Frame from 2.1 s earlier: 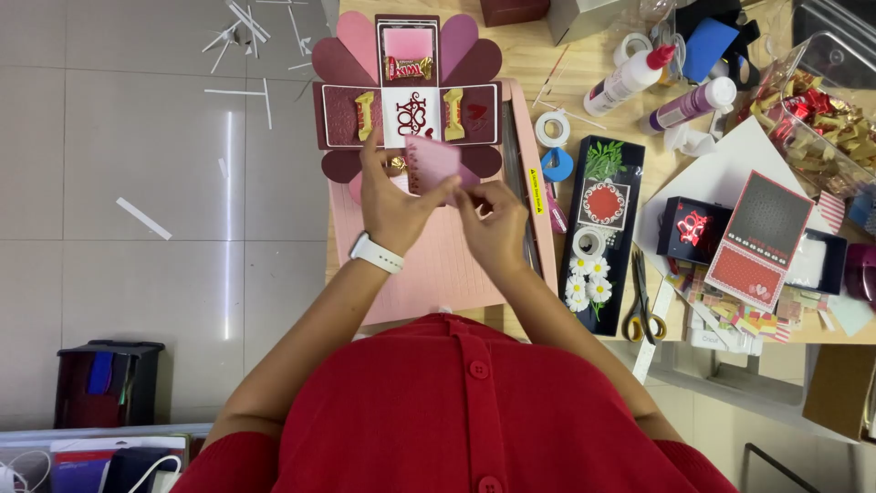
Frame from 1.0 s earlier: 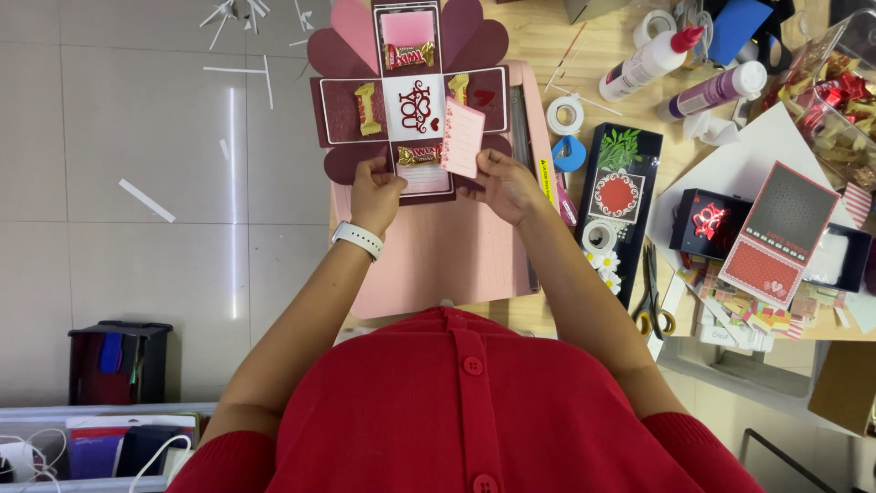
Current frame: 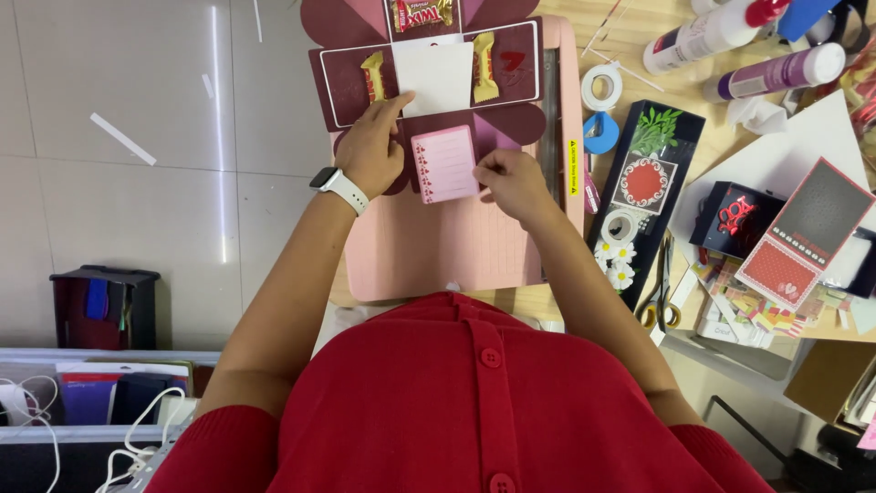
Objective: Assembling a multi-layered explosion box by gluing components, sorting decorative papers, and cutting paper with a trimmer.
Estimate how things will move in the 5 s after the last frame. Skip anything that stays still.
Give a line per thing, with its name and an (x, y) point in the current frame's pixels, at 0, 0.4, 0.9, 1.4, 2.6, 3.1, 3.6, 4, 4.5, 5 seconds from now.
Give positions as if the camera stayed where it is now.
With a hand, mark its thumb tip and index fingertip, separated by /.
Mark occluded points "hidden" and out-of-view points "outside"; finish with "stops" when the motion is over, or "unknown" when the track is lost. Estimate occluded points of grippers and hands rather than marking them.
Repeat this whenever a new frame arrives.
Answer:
pink lined note card: (445, 164) (440, 147) stops
left hand: (392, 147)/(412, 94) (401, 142)/(409, 95) (420, 157)/(409, 95) (422, 162)/(409, 95) (422, 162)/(409, 95) (422, 164)/(409, 95) (420, 163)/(413, 111) (420, 162)/(416, 124) (421, 177)/(415, 130) (407, 182)/(410, 135)
right hand: (476, 172)/(475, 171) (473, 159)/(473, 164) (471, 158)/(473, 164) (469, 157)/(474, 165) (468, 156)/(474, 167) (468, 156)/(475, 168) (467, 156)/(474, 167) (467, 155)/(475, 166) (470, 158)/(475, 157) (404, 180)/(411, 135)

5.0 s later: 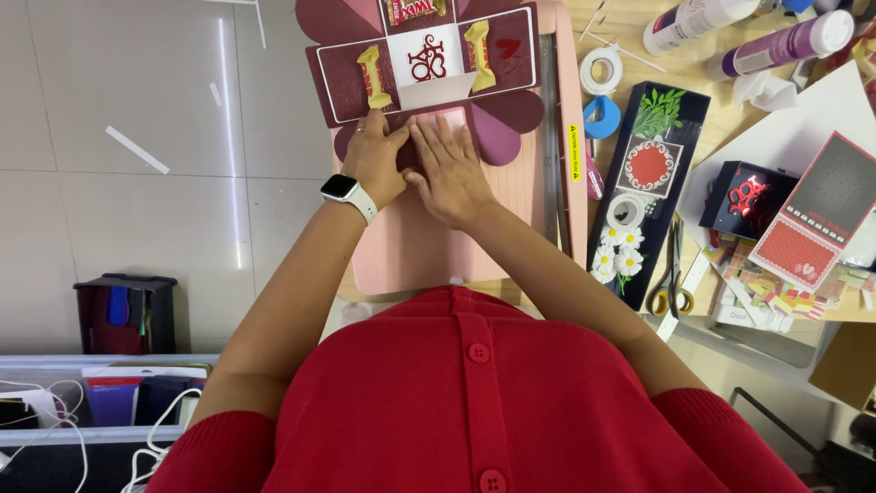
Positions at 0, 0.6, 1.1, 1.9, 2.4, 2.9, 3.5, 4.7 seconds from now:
right hand: (407, 171)/(412, 128) (448, 202)/(462, 147) (441, 213)/(456, 158) (435, 157)/(436, 126) (425, 178)/(425, 157) (463, 202)/(465, 176) (424, 158)/(423, 129) (447, 187)/(448, 161)

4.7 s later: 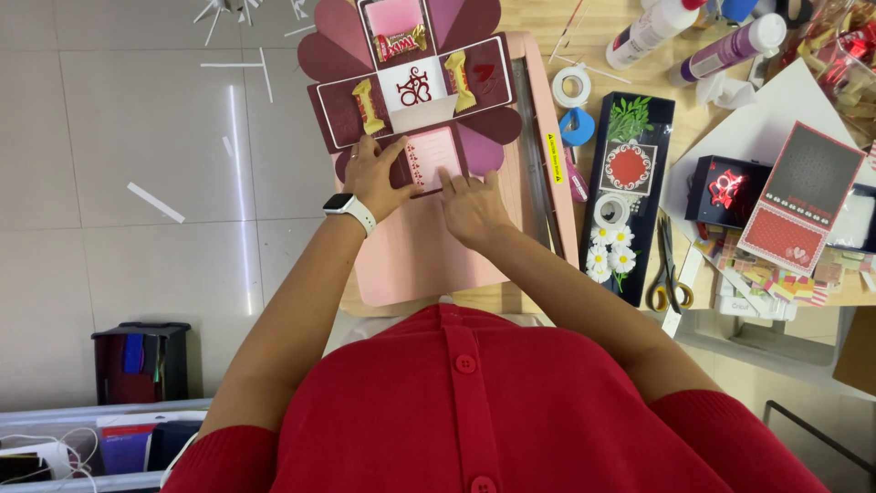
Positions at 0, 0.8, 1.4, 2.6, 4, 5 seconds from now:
maroon and pink explosion box: (413, 92) (412, 89) (412, 92) (414, 88) (425, 184) (422, 185)
left hand: (419, 192)/(404, 141) (409, 191)/(401, 136) (414, 202)/(397, 138) (373, 112)/(360, 96) (404, 115)/(404, 101) (434, 204)/(425, 180)
right hand: (443, 196)/(442, 173) (436, 162)/(436, 132) (431, 211)/(426, 184) (460, 73)/(455, 80) (518, 202)/(510, 192) (477, 247)/(482, 219)

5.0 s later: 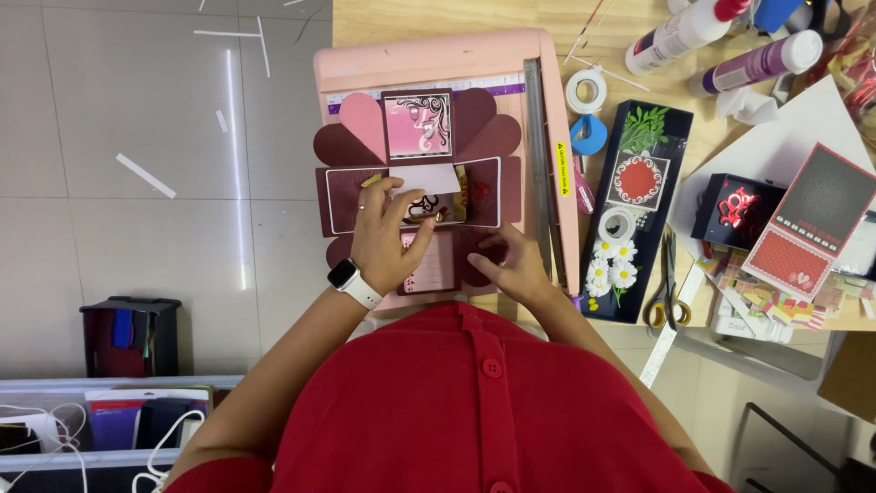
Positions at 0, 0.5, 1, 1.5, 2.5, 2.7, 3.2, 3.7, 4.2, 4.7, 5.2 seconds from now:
left hand: (430, 221)/(422, 195) (436, 245)/(421, 171) (404, 172)/(378, 123) (328, 218)/(322, 210) (340, 217)/(330, 191) (354, 223)/(352, 193) (396, 301)/(390, 293) (407, 292)/(395, 277) (370, 265)/(373, 250) (328, 218)/(321, 184) (339, 209)/(336, 179)
right hand: (473, 261)/(480, 233) (460, 271)/(470, 233) (457, 237)/(479, 190) (459, 237)/(484, 171) (458, 246)/(481, 178) (455, 249)/(474, 184) (494, 276)/(500, 257) (445, 300)/(439, 279) (468, 290)/(466, 264) (537, 205)/(524, 195) (517, 211)/(508, 184)

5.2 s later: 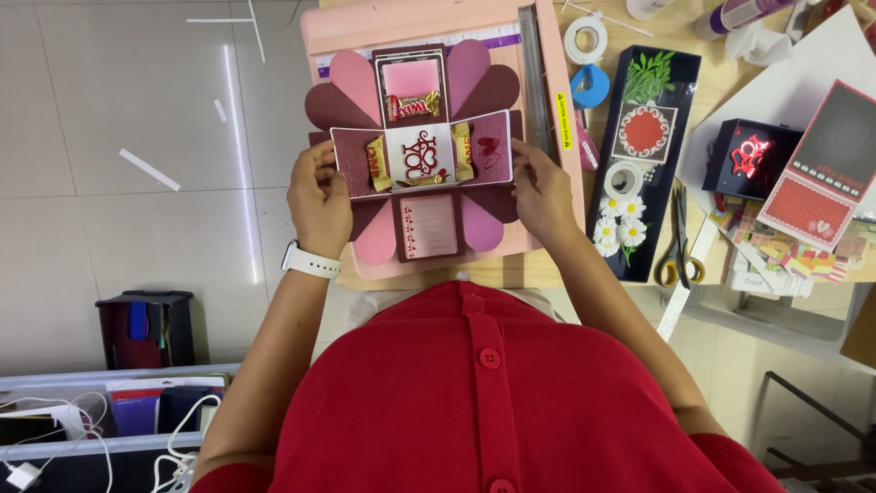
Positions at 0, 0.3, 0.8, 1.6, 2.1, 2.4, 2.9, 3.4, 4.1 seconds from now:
maroon and pink explosion box: (419, 155) (421, 157) (422, 156) (406, 106) (409, 114) (409, 114) (409, 114) (405, 114) (402, 107)
left hand: (339, 177)/(333, 146) (296, 156)/(297, 153) (330, 85)/(333, 81) (312, 160)/(310, 157) (289, 199)/(281, 192) (283, 191)/(282, 184) (268, 118)/(305, 143) (317, 135)/(306, 111) (364, 133)/(360, 99)
right hand: (521, 171)/(511, 144) (531, 178)/(539, 143) (528, 195)/(530, 163) (523, 217)/(527, 188) (516, 218)/(509, 206) (518, 213)/(511, 200) (521, 160)/(514, 147) (519, 126)/(508, 110) (513, 126)/(515, 92)

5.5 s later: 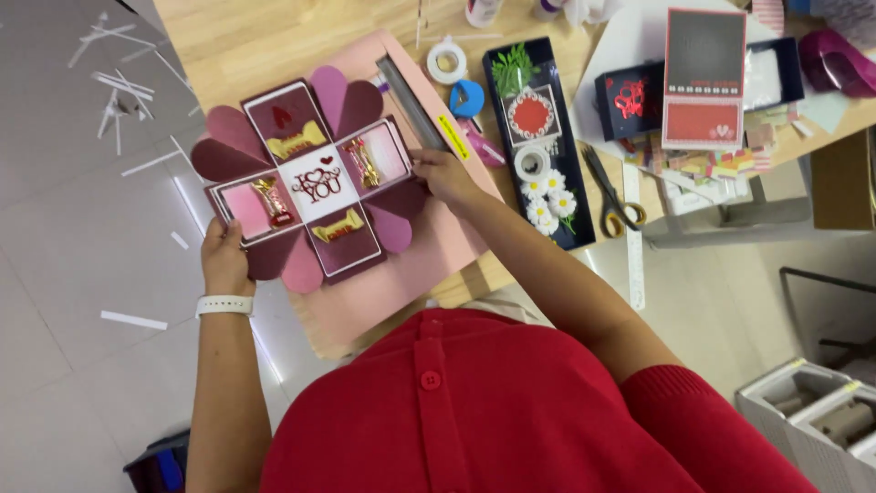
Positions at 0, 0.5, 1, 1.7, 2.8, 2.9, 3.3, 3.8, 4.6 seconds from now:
maroon and pink explosion box: (318, 183) (270, 85) (239, 42) (355, 57) hidden hidden hidden hidden hidden
red and white striped paper strip: (768, 15) (768, 15) (768, 15) (768, 15) (768, 15) (768, 15) (768, 15) (768, 15) (793, 125)
multicolored patterned paper sheets: (714, 160) (714, 160) (714, 160) (714, 160) (714, 160) (714, 160) (714, 160) (727, 121) (753, 85)
small navy tray with white pieces: (769, 73) (769, 73) (769, 73) (769, 73) (769, 73) (769, 73) (769, 73) (769, 73) (788, 58)
left hand: (233, 218)/(236, 208) (201, 133)/(196, 121) (189, 120)/(155, 102) (397, 173)/(404, 176) (847, 171)/(847, 167) (846, 159)/(839, 160) (790, 126)/(794, 125) (781, 146)/(809, 101) (803, 110)/(817, 94)
right hand: (408, 170)/(402, 154) (448, 112)/(438, 93) (550, 198)/(535, 186) (635, 378)/(623, 369) outside/(863, 276) outside/(871, 257) (875, 200)/(858, 196) (784, 165)/(773, 171) (800, 158)/(804, 150)

